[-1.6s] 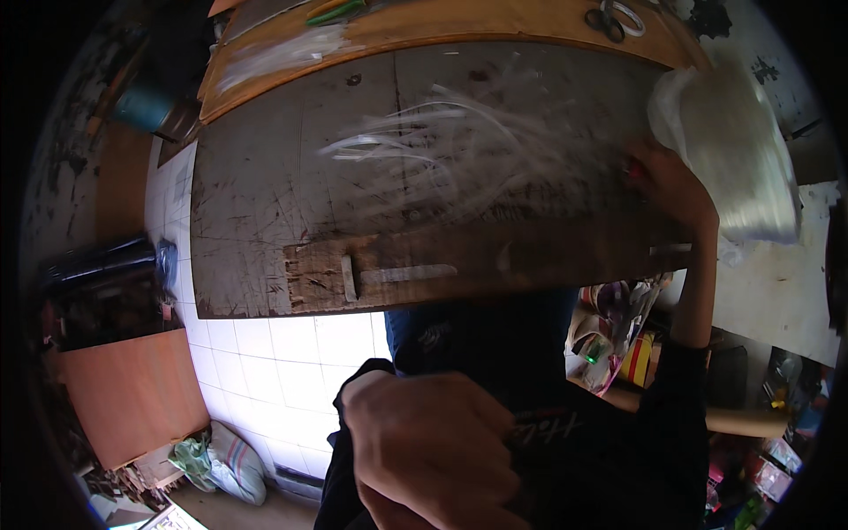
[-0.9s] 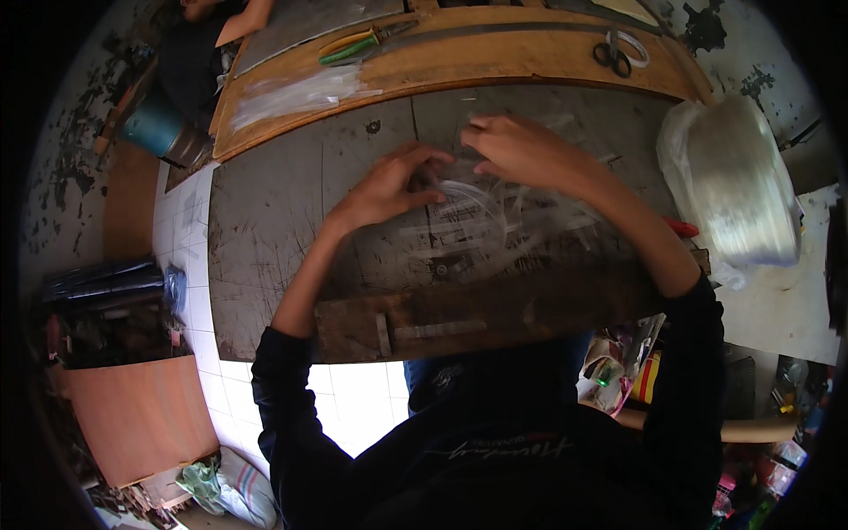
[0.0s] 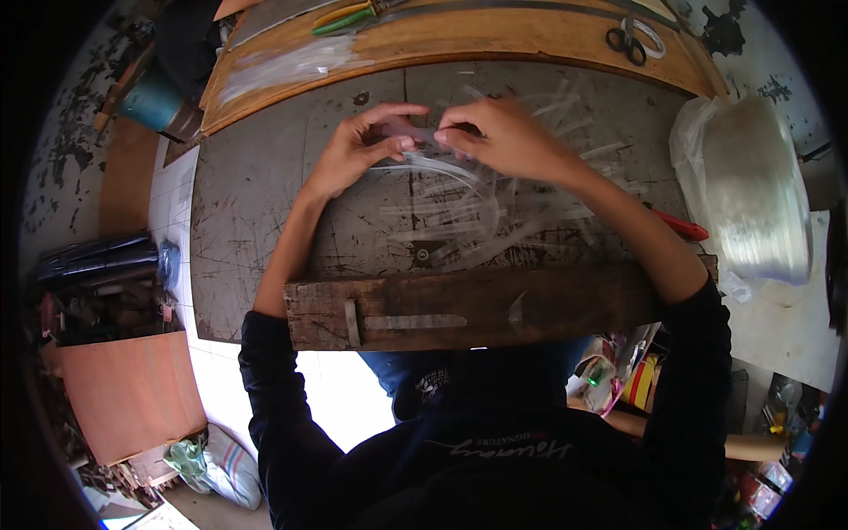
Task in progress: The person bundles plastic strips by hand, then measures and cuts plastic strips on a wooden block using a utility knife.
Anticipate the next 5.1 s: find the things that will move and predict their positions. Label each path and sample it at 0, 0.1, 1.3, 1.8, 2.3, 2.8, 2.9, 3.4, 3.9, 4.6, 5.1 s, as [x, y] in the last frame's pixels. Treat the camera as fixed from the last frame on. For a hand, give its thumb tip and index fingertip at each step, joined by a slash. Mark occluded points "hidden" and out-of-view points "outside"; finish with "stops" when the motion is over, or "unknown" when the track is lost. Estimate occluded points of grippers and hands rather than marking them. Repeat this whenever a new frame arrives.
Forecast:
bundle of clear plastic strips: [421, 134] [419, 135] [415, 144] [359, 143] [369, 113] [420, 117] [402, 92] [227, 94] [334, 112] [358, 120] [409, 119]
left hand: [410, 142]/[420, 125] [407, 141]/[419, 126] [405, 131]/[427, 127] [293, 85]/[306, 81] [340, 15]/[372, 15] [427, 35]/[469, 54] [375, 6]/[417, 22] [154, 51]/[157, 67] [292, 13]/[292, 30] [321, 14]/[322, 34] [387, 22]/[432, 27]
right hand: [441, 138]/[448, 142] [436, 139]/[443, 144] [421, 136]/[435, 149] [478, 118]/[487, 99] [481, 82]/[481, 82] [437, 75]/[426, 78] [440, 86]/[432, 88] [525, 144]/[527, 133] [543, 84]/[541, 83] [588, 93]/[608, 91] [469, 67]/[480, 91]

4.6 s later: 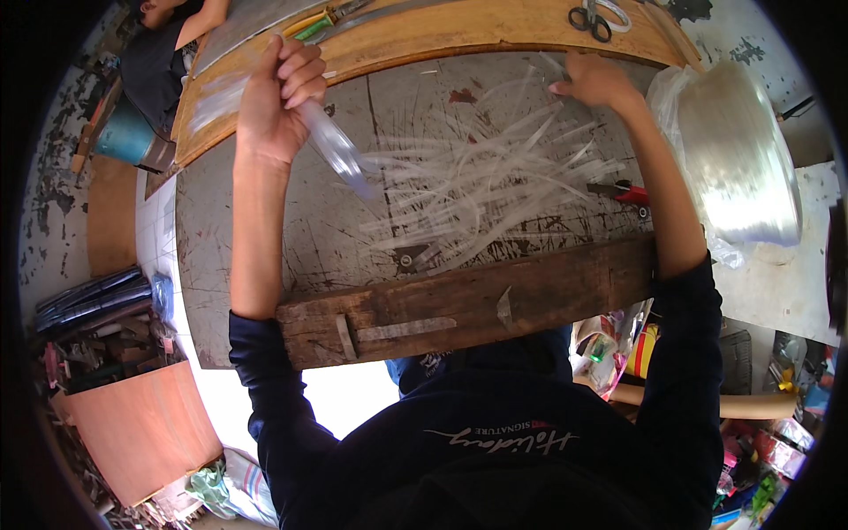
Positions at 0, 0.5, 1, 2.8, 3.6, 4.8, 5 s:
bundle of clear plastic strips: [327, 135] [377, 129] [385, 129] [189, 123] [338, 125] [234, 80] [235, 41]
left hand: [278, 34]/[280, 55] [343, 35]/[388, 34] [366, 43]/[404, 46] [104, 93]/[105, 120] [332, 37]/[360, 44] [149, 93]/[166, 89] [166, 63]/[183, 54]
right hand: [556, 76]/[576, 71] [430, 69]/[445, 91] [400, 73]/[405, 100] [413, 170]/[422, 151] [386, 84]/[387, 81] [274, 82]/[288, 84] [279, 31]/[298, 23]

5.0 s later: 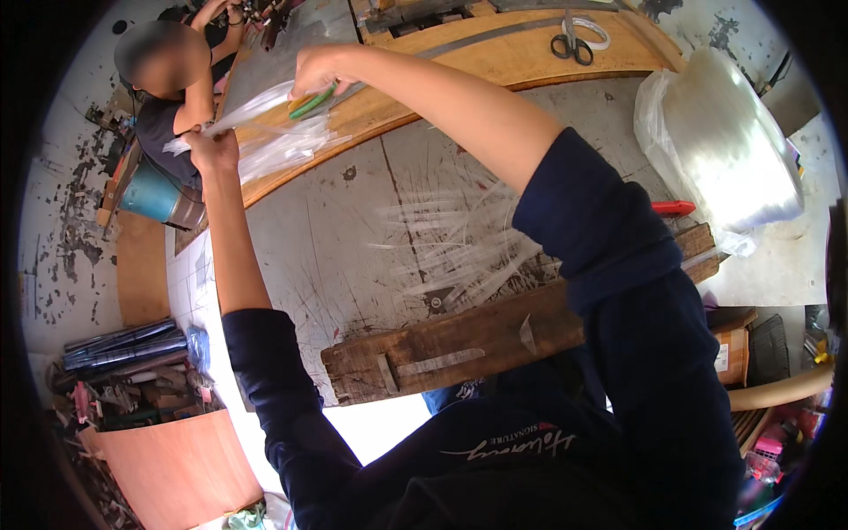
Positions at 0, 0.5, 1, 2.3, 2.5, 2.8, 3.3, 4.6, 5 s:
bundle of clear plastic strips: [245, 111] [250, 165] hidden hidden hidden hidden hidden hidden hidden
bundle of clear plastic strips: hidden hidden [441, 208] [432, 197] [414, 192] [287, 191] [314, 200] [229, 205] [246, 210]
left hand: [182, 133]/[197, 124] [206, 175]/[188, 184] [414, 232]/[418, 194] [419, 191]/[431, 167] [404, 170]/[422, 143] [207, 160]/[221, 118] [235, 152]/[253, 128] [163, 182]/[158, 187] [183, 171]/[178, 176]
right hand: [285, 101]/[301, 91] [425, 194]/[419, 176] [477, 192]/[479, 185] [431, 191]/[432, 192] [429, 202]/[431, 196] [457, 231]/[449, 216] [468, 235]/[472, 227] [470, 246]/[462, 227] [465, 245]/[470, 234]

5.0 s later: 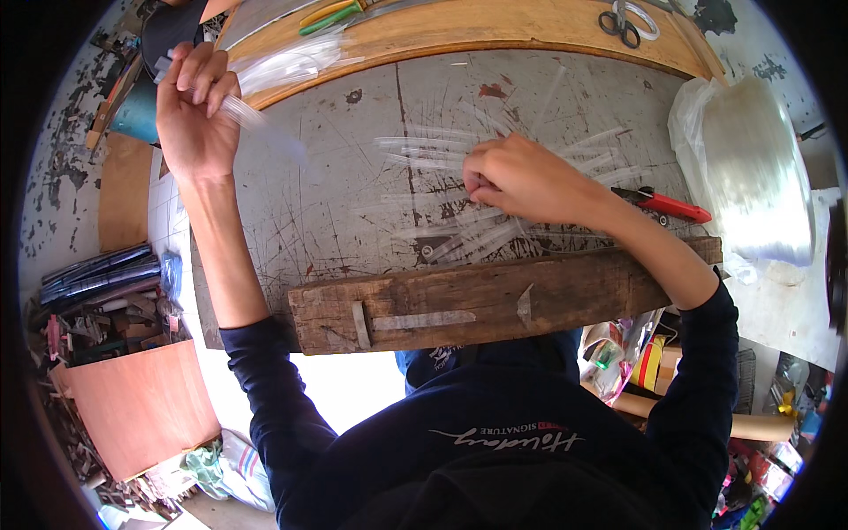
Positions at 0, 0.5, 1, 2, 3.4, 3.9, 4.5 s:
bundle of clear plastic strips: [241, 113] [347, 144] [338, 129] [365, 97] [256, 112] [368, 109] [341, 107]
left hand: [179, 63]/[173, 67] [348, 56]/[364, 67] [335, 61]/[358, 54] [350, 37]/[398, 16] [197, 52]/[201, 83] [377, 65]/[403, 56] [302, 39]/[338, 47]
right hand: [476, 194]/[484, 185] [467, 126]/[469, 125] [473, 163]/[471, 156] [388, 143]/[394, 133] [451, 157]/[455, 153] [399, 96]/[402, 110] [398, 104]/[399, 115]

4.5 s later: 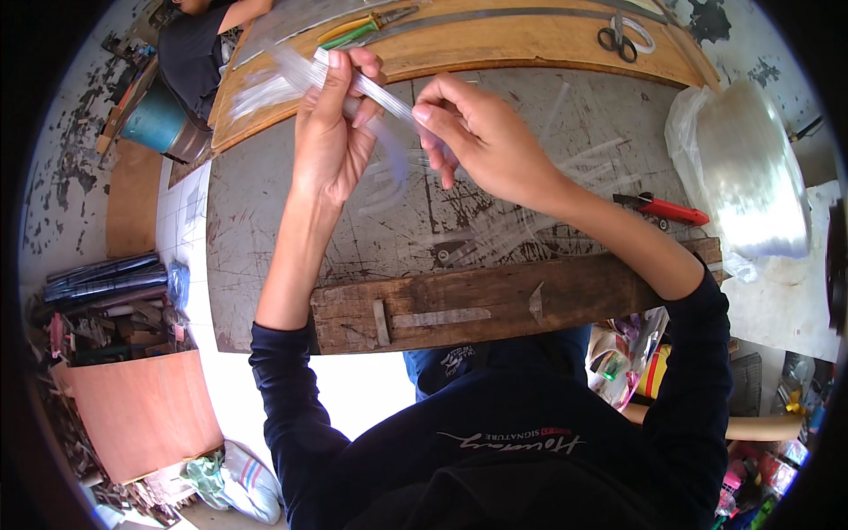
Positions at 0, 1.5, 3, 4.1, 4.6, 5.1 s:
bundle of clear plastic strips: [367, 117] [383, 134] [372, 126] [285, 82] hidden hidden
left hand: [333, 52]/[366, 61] [421, 94]/[417, 85] [369, 64]/[398, 58] [224, 91]/[228, 92] [177, 72]/[185, 59] [391, 133]/[415, 121]
right hand: [418, 115]/[418, 126] [431, 112]/[439, 105] [402, 133]/[409, 114] [326, 54]/[341, 38] [472, 236]/[451, 212] [448, 190]/[452, 180]

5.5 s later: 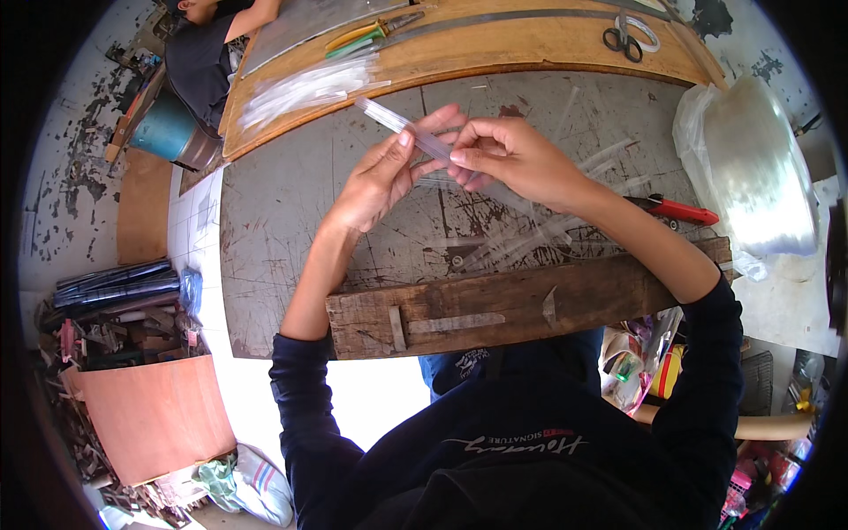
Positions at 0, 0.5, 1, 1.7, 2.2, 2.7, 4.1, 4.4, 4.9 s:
bundle of clear plastic strips: [431, 143] [328, 146] [316, 163] [390, 165] [220, 160] [264, 173] [395, 152] [388, 152] [365, 150]
single clear plastic strip: hidden hidden hidden hidden [503, 151] [501, 150] [435, 148] [441, 143] [428, 139]
left hand: [404, 124]/[447, 112] [279, 107]/[284, 101] [268, 113]/[276, 103] [392, 122]/[413, 123] [155, 156]/[172, 161] [185, 137]/[199, 149] [433, 149]/[444, 135] [418, 143]/[431, 130] [390, 125]/[401, 108]
right hand: [454, 157]/[455, 164] [472, 178]/[475, 163] [474, 180]/[479, 172] [452, 167]/[456, 166] [495, 164]/[491, 142] [507, 147]/[510, 132] [449, 154]/[450, 152] [447, 162]/[450, 147] [451, 164]/[451, 153]

